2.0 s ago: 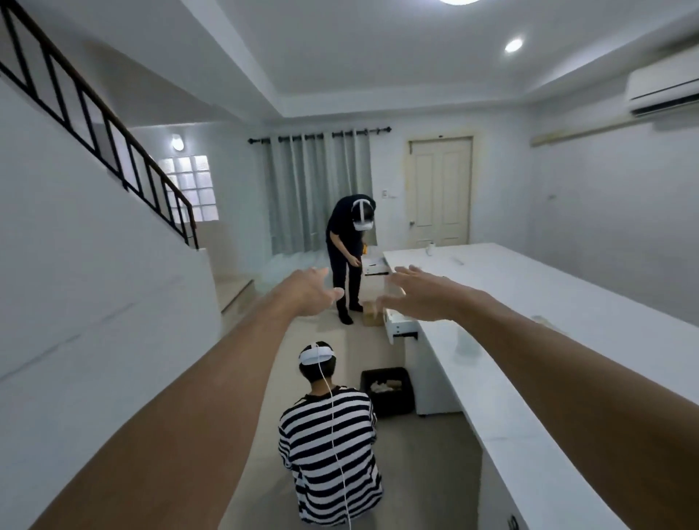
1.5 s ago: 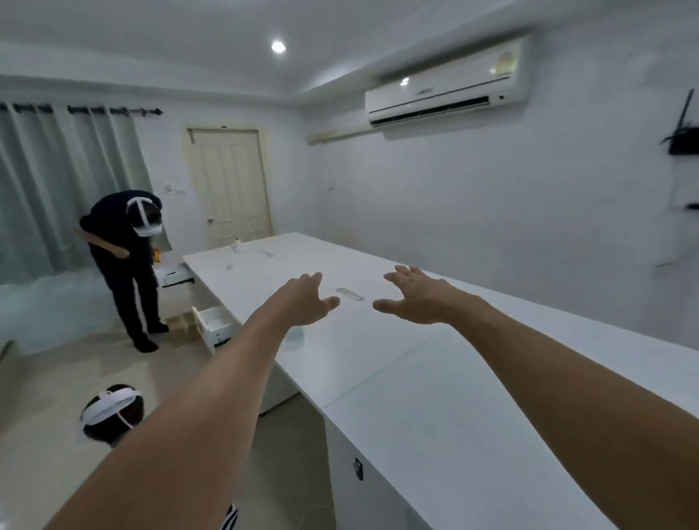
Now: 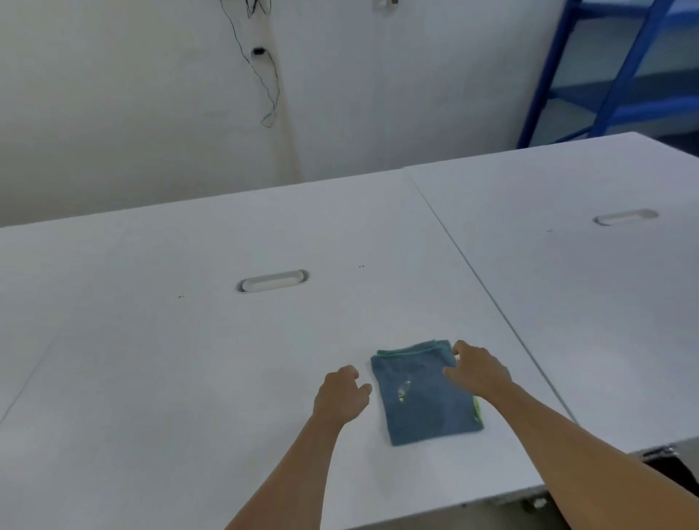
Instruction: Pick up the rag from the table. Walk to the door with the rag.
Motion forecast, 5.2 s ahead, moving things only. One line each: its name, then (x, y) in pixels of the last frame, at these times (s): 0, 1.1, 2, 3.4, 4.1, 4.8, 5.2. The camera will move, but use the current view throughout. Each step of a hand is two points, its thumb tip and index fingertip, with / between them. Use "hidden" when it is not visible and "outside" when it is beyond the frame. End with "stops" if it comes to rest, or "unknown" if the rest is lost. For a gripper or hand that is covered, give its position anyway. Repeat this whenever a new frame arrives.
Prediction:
folded blue rag: (426, 393) (431, 388) (170, 451) hidden hidden hidden hidden
left hand: (368, 384)/(356, 374) (392, 387)/(395, 386) (84, 499)/(108, 477) unknown
right hand: (449, 369)/(455, 355) (450, 383)/(458, 379) (207, 387)/(213, 370) unknown

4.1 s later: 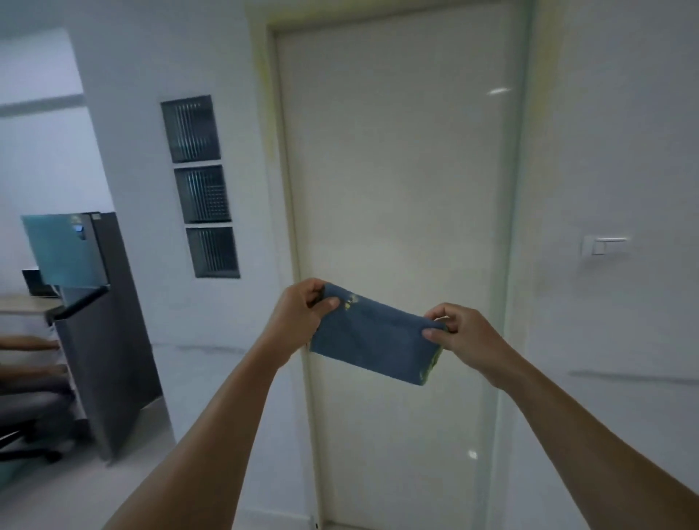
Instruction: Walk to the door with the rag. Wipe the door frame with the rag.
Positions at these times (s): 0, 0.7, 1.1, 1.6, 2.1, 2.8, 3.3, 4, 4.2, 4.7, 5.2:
folded blue rag: (375, 337) (333, 304) (332, 251) (300, 207) (261, 159) (269, 160) (266, 151) (267, 142) (264, 127) (265, 139) (264, 141)
left hand: (335, 297)/(339, 299) (323, 258)/(318, 249) (344, 251)/(320, 228) (307, 218)/(290, 195) (270, 168)/(252, 146) (278, 157)/(267, 140) (275, 146)/(263, 125) (277, 137)/(267, 115) (275, 122)/(264, 100) (276, 137)/(267, 112) (276, 139)/(265, 115)
right hand: (424, 332)/(424, 330) (322, 269)/(327, 273) (325, 227)/(323, 225) (294, 190)/(290, 186) (278, 141)/(283, 133) (297, 155)/(299, 135) (294, 153)/(298, 133) (293, 157)/(295, 138) (292, 151)/(293, 132) stops

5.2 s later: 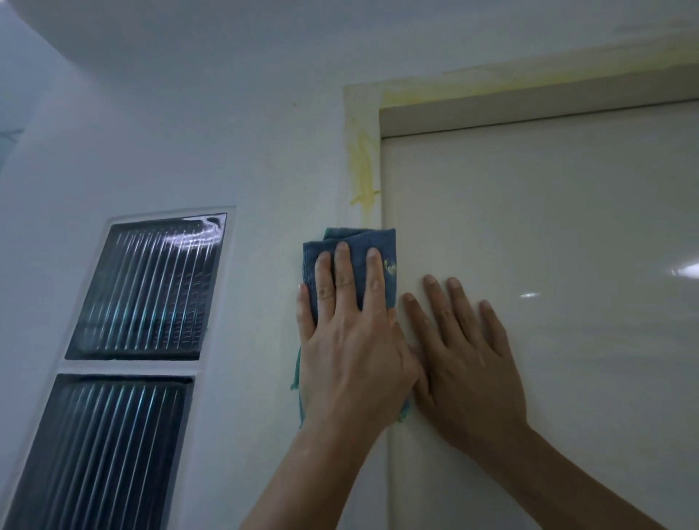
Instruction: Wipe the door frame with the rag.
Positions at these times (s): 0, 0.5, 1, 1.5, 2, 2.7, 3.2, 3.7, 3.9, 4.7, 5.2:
folded blue rag: (351, 321) (350, 272) (351, 283) (352, 287) (353, 244) (351, 231) (353, 209) (353, 202) (353, 203) (352, 189) (353, 170)
left hand: (392, 317)/(365, 253) (387, 265)/(365, 207) (396, 270)/(366, 213) (394, 279)/(369, 214) (390, 229)/(370, 172) (390, 212)/(366, 161) (385, 195)/(369, 137) (386, 189)/(369, 133) (385, 187)/(368, 133) (382, 174)/(369, 120) (381, 160)/(368, 106)
right hand: (408, 346)/(417, 299) (414, 350)/(420, 300) (412, 339)/(419, 289) (409, 315)/(411, 276) (409, 291)/(407, 259) (406, 273)/(405, 240) (407, 264)/(406, 232) (407, 253)/(407, 218) (408, 248)/(408, 211) (407, 229)/(410, 194) (410, 225)/(412, 190)

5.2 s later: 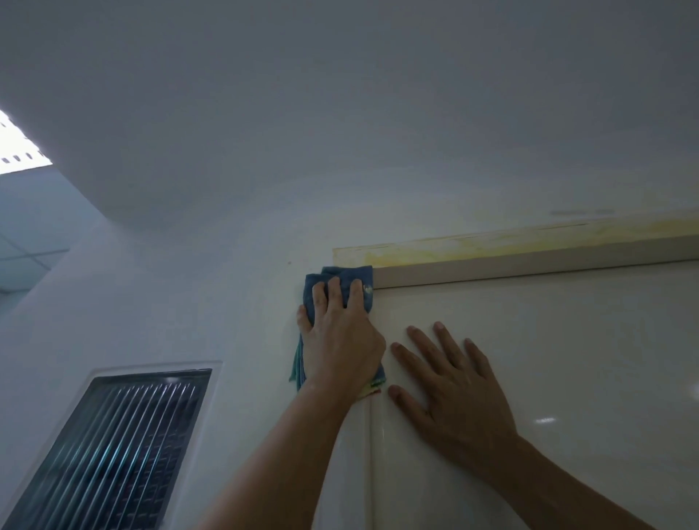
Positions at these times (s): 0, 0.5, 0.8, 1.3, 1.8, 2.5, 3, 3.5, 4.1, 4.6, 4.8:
folded blue rag: (339, 327) (340, 336) (341, 300) (338, 315) (340, 294) (347, 266) (357, 259) (365, 259) (387, 252) (396, 250) (374, 250)
left hand: (365, 319)/(352, 272) (366, 325)/(354, 276) (366, 295)/(355, 255) (364, 309)/(354, 263) (365, 284)/(350, 257) (365, 272)/(370, 231) (404, 265)/(391, 227) (406, 254)/(397, 229) (419, 261)/(416, 233) (419, 258)/(425, 234) (396, 255)/(400, 233)
right hand: (395, 386)/(396, 343) (397, 381)/(398, 339) (396, 377)/(395, 331) (394, 378)/(397, 342) (402, 382)/(401, 337) (412, 385)/(404, 339) (409, 387)/(404, 338) (420, 388)/(413, 341) (430, 367)/(427, 325) (427, 369)/(425, 323) (426, 367)/(423, 321)

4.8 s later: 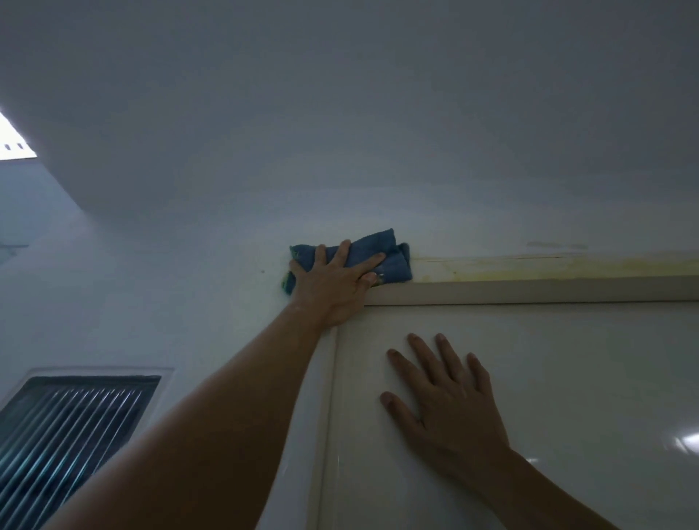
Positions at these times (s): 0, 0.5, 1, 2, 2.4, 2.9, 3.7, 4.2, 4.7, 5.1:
folded blue rag: (349, 263) (379, 263) (399, 258) (446, 260) (365, 260) (378, 261) (398, 259) (467, 258) (367, 261) (378, 263)
left hand: (371, 271)/(377, 249) (399, 276)/(405, 250) (426, 269)/(430, 246) (475, 275)/(478, 251) (387, 271)/(396, 249) (402, 272)/(412, 246) (425, 269)/(429, 246) (502, 270)/(503, 246) (394, 270)/(401, 247) (408, 273)/(415, 248)
right hand: (389, 389)/(392, 340) (380, 391)/(386, 340) (386, 397)/(390, 346) (427, 395)/(430, 341) (427, 396)/(431, 340) (431, 396)/(434, 339) (529, 395)/(520, 340) (534, 396)/(524, 340) (511, 387)/(506, 334) (505, 388)/(499, 334)

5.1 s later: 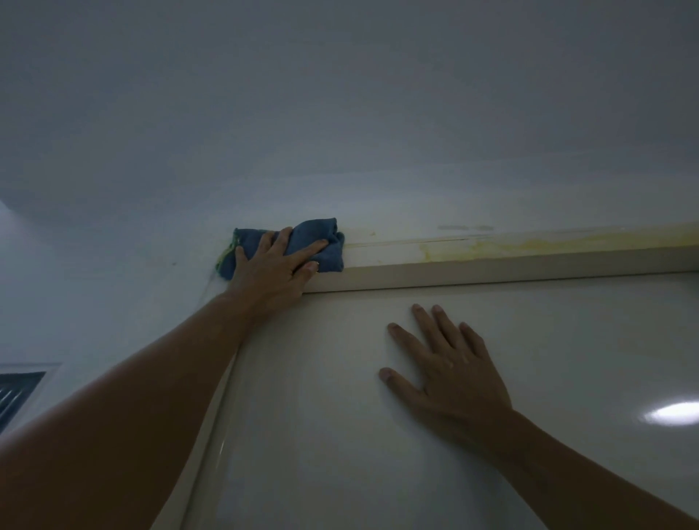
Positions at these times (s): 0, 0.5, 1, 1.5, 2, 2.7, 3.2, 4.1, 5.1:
folded blue rag: (283, 250) (364, 241) (448, 236) (403, 237) (398, 242) (537, 232) (479, 236) (493, 238) (507, 235)
left hand: (312, 259)/(323, 235) (397, 251)/(403, 227) (485, 245)/(486, 221) (434, 248)/(437, 224) (433, 253)/(436, 226) (581, 245)/(576, 219) (512, 247)/(514, 221) (531, 247)/(528, 219) (541, 246)/(537, 220)
right hand: (387, 367)/(394, 315) (439, 364)/(436, 313) (489, 367)/(478, 315) (494, 369)/(484, 315) (505, 371)/(493, 317) (586, 379)/(565, 320) (594, 381)/(574, 320) (622, 377)/(593, 315) (658, 375)/(625, 315)

